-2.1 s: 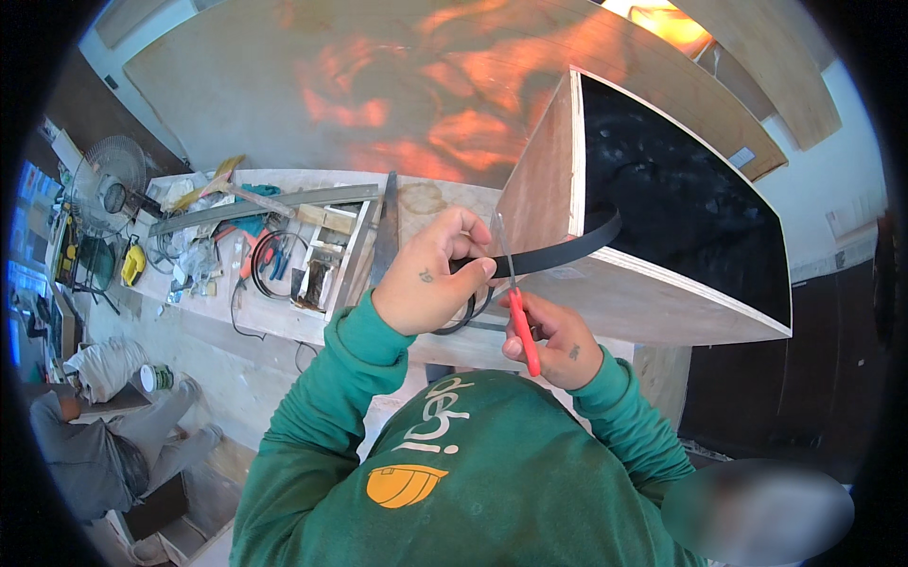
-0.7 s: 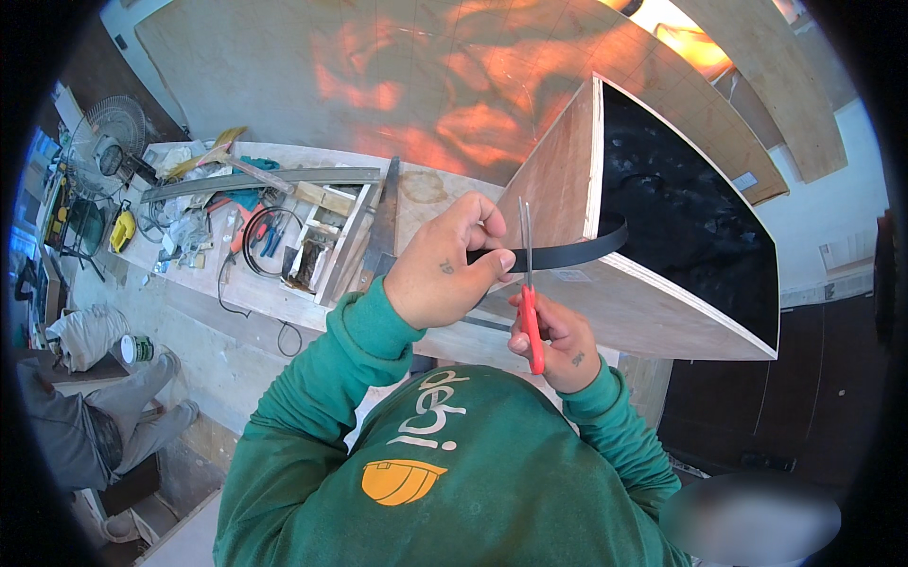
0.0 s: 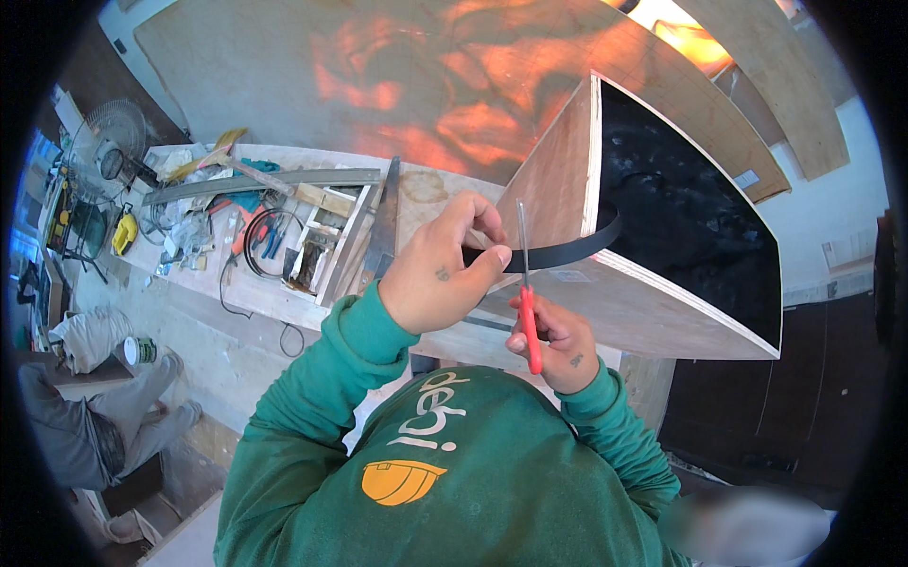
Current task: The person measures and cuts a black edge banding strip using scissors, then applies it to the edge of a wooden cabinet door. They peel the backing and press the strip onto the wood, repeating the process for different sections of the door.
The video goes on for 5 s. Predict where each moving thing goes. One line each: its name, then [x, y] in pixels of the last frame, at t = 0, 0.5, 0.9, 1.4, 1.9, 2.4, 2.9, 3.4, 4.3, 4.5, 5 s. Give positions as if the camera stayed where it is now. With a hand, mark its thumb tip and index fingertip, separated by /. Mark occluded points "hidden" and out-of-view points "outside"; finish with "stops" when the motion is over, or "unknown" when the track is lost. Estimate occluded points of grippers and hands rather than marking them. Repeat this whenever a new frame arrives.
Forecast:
red-handled scissors: [526, 298] [529, 297] [532, 292] [540, 289] [528, 295] [529, 292] [531, 295] [542, 359] [557, 415] [566, 394] [568, 365]
short black edge banding strip: [599, 241] [609, 232] [567, 246] [602, 243] [608, 241] [599, 234] [593, 216] [593, 216] [593, 216] [593, 216] [596, 197]
coiled black edge banding roll: [480, 258] [433, 297] [436, 293] [436, 293] [448, 294] [454, 295] [450, 299] [456, 287] [466, 299] [476, 299] [544, 314]
left hand: [500, 254]/[493, 226] [576, 237]/[558, 220] [571, 228]/[569, 222] [612, 219]/[595, 203] [497, 261]/[482, 271] [492, 261]/[473, 277] [488, 260]/[471, 273] [477, 274]/[461, 272] [357, 209]/[369, 197] [397, 217]/[411, 218] [489, 234]/[500, 239]
right hand: [506, 343]/[511, 303] [501, 336]/[508, 303] [503, 326]/[512, 291] [509, 323]/[518, 290] [507, 331]/[510, 295] [507, 329]/[511, 293] [511, 333]/[515, 302] [542, 389]/[543, 350] [549, 411]/[557, 414] [554, 396]/[559, 400] [563, 360]/[563, 363]

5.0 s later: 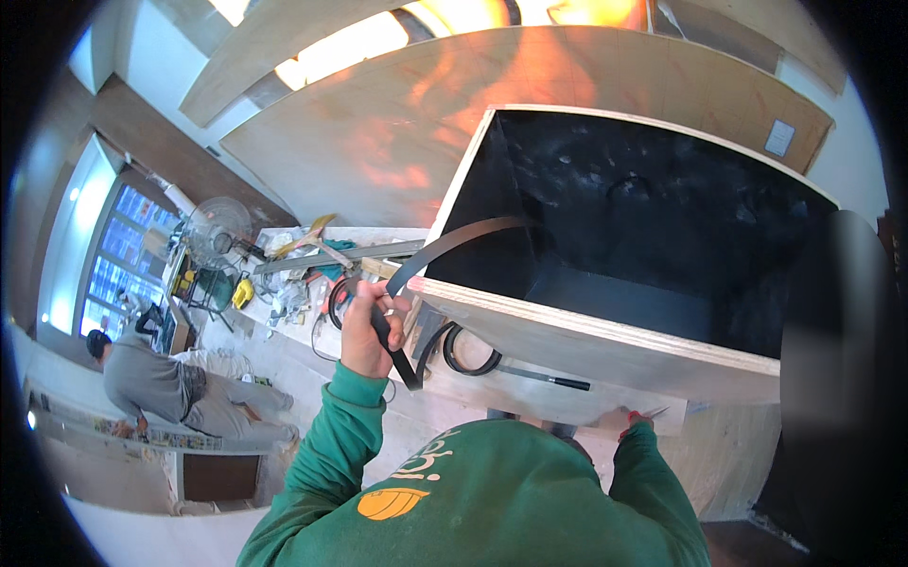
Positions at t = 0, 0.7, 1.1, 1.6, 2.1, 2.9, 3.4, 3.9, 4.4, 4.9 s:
short black edge banding strip: [454, 238] [474, 276] [557, 292] [604, 154] [664, 129] [636, 203] [629, 184] [624, 208] [626, 200] [636, 160]
coiled black edge banding roll: [447, 352] [441, 395] [428, 460] [348, 264] [477, 166] [478, 182] [471, 177] [487, 183] [468, 185] [448, 188]
left hand: [365, 289]/[391, 291] [393, 314]/[406, 313] [488, 314]/[498, 298] [301, 153]/[298, 139] [607, 171]/[587, 156] [635, 228]/[636, 191] [604, 203]/[596, 170] [631, 241]/[630, 191] [632, 228]/[632, 194] [613, 191]/[601, 161]
right hand: [630, 411]/[632, 415] [596, 413]/[595, 417] [600, 333]/[580, 275] [630, 183]/[636, 187] [694, 144]/[700, 166] [646, 210]/[655, 221] [662, 194]/[681, 215] [644, 213]/[668, 239] [649, 203]/[658, 225] [674, 180]/[691, 195]

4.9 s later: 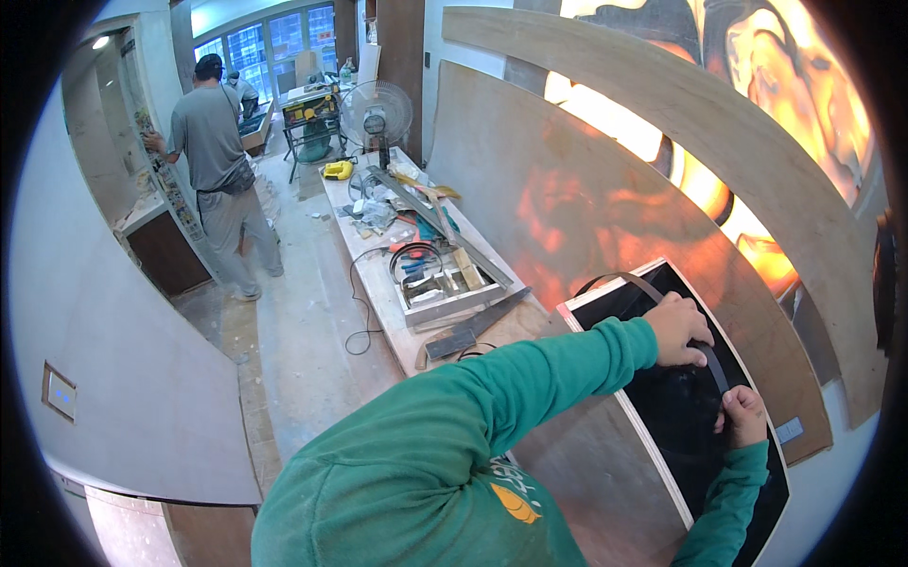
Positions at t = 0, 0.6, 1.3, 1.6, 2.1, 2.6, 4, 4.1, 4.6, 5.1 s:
short black edge banding strip: [714, 366] [729, 348] [725, 378] [721, 356] [730, 380] [732, 362] [738, 354] [739, 351] [678, 295] [666, 287]
coiled black edge banding roll: [617, 276] [615, 277] [637, 278] [701, 325] [655, 281] [646, 268] [625, 259] [614, 266] [594, 277] [588, 280]
left hand: [698, 366]/[705, 346] [703, 325]/[721, 306] [716, 370]/[718, 358] [689, 319]/[690, 306] [725, 388]/[733, 373] [717, 340]/[720, 330] [714, 321]/[714, 309] [714, 316]/[714, 305] [730, 384]/[740, 367] [730, 368]/[740, 352]
right hand: [727, 392]/[726, 408] [752, 397]/[750, 412] [734, 398]/[735, 413] [742, 399]/[742, 413] [734, 396]/[733, 405] [743, 398]/[741, 411] [758, 400]/[756, 411] [763, 403]/[761, 415] [752, 394]/[753, 406] [755, 395]/[755, 395]

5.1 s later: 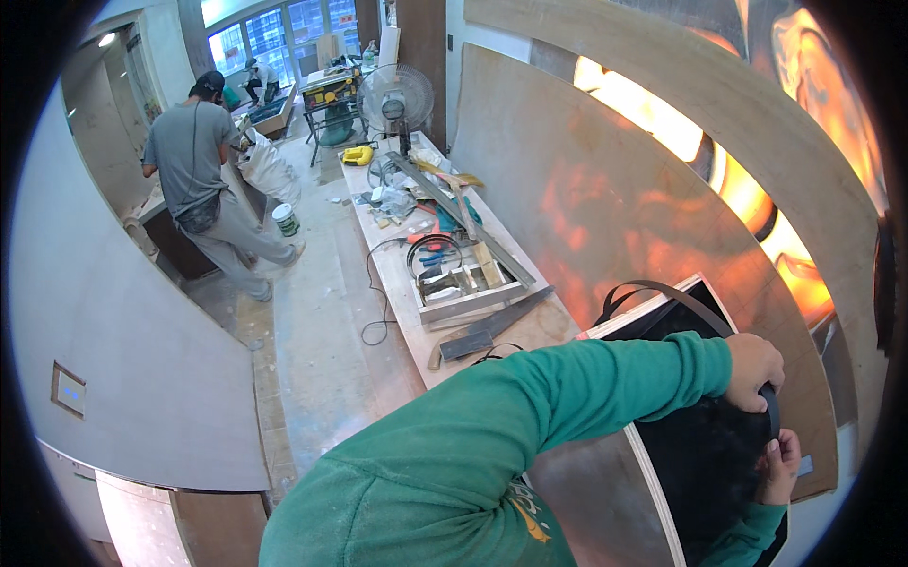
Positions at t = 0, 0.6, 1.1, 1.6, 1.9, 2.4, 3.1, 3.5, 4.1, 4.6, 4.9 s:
short black edge banding strip: [698, 309] [711, 322] [770, 401] [769, 409] [768, 411] [768, 412] [765, 413] [762, 417] stops
coiled black edge banding roll: [614, 295] [656, 286] [698, 305] [706, 310] [705, 311] [716, 314] [716, 327] [714, 326] [710, 320] stops
left hand: [756, 412]/[769, 394] [757, 411]/[769, 393] [760, 407]/[773, 389] [756, 409]/[771, 392] [754, 408]/[770, 391] [759, 413]/[773, 399] [764, 413]/[754, 412] stops
right hand: [775, 438]/[776, 437] [774, 435]/[772, 427] [782, 438]/[782, 420] [782, 439]/[787, 410] [779, 441]/[785, 410] [776, 433]/[773, 428] [768, 434]/[762, 429] [764, 439]/[758, 435] stops

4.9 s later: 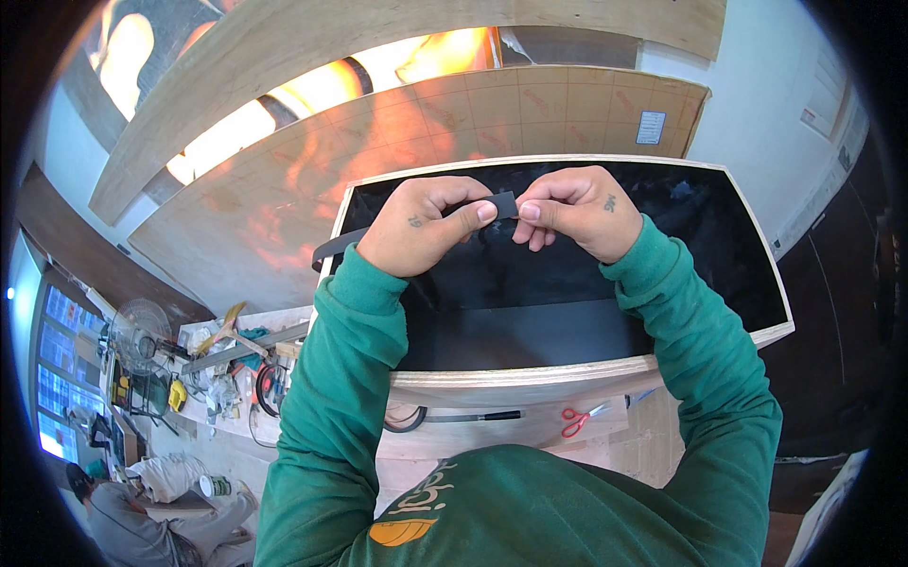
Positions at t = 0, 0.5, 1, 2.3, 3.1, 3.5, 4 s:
short black edge banding strip: [501, 206] [502, 205] [495, 197] [494, 196] [480, 206] [485, 210] [495, 188]
left hand: [495, 209]/[489, 217] [496, 209]/[488, 216] [490, 203]/[484, 206] [491, 202]/[485, 201] [496, 213]/[492, 210] [505, 218]/[498, 208] [484, 209]/[475, 180]
right hand: [525, 206]/[519, 219] [525, 205]/[518, 218] [536, 193]/[530, 191] [539, 194]/[554, 201] [517, 193]/[518, 219] [513, 194]/[522, 227] [541, 162]/[552, 193]

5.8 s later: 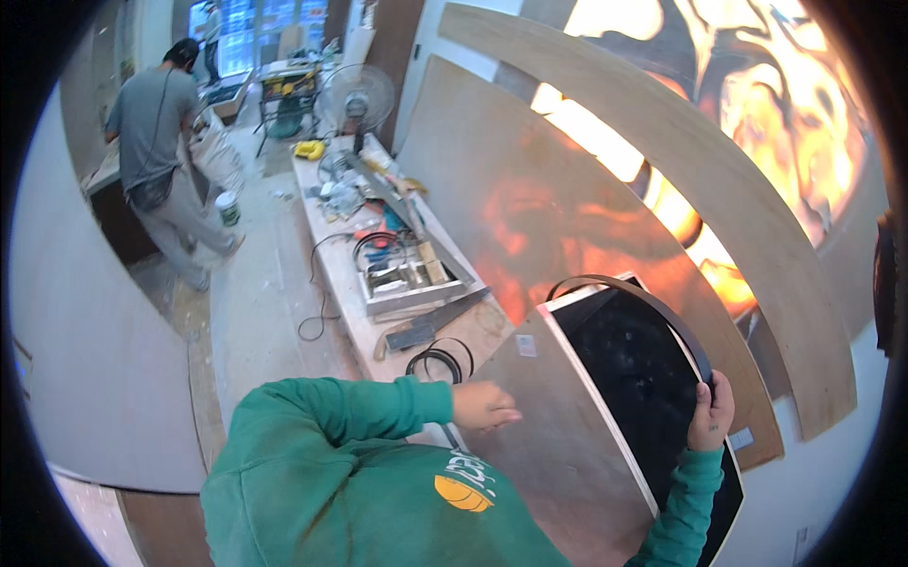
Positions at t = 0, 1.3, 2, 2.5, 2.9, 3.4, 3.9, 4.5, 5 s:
short black edge banding strip: [638, 293] [494, 358] [490, 423] [473, 426] [461, 420] [458, 418] [447, 410] [437, 404] [431, 404]
coiled black edge banding roll: [440, 363] [400, 358] [446, 376] [437, 379] [435, 372] stops
left hand: [514, 425]/[503, 421] [480, 300]/[485, 302] [455, 314]/[458, 317] [439, 321]/[443, 322] [434, 316]/[439, 317] [441, 324]/[441, 318] [437, 339]/[438, 326] [425, 333]/[427, 325] [416, 340]/[412, 334]
right hand: [702, 384]/[705, 374] [523, 452]/[533, 449] [529, 528]/[537, 529] [525, 566]/outside outside outside outside outside outside

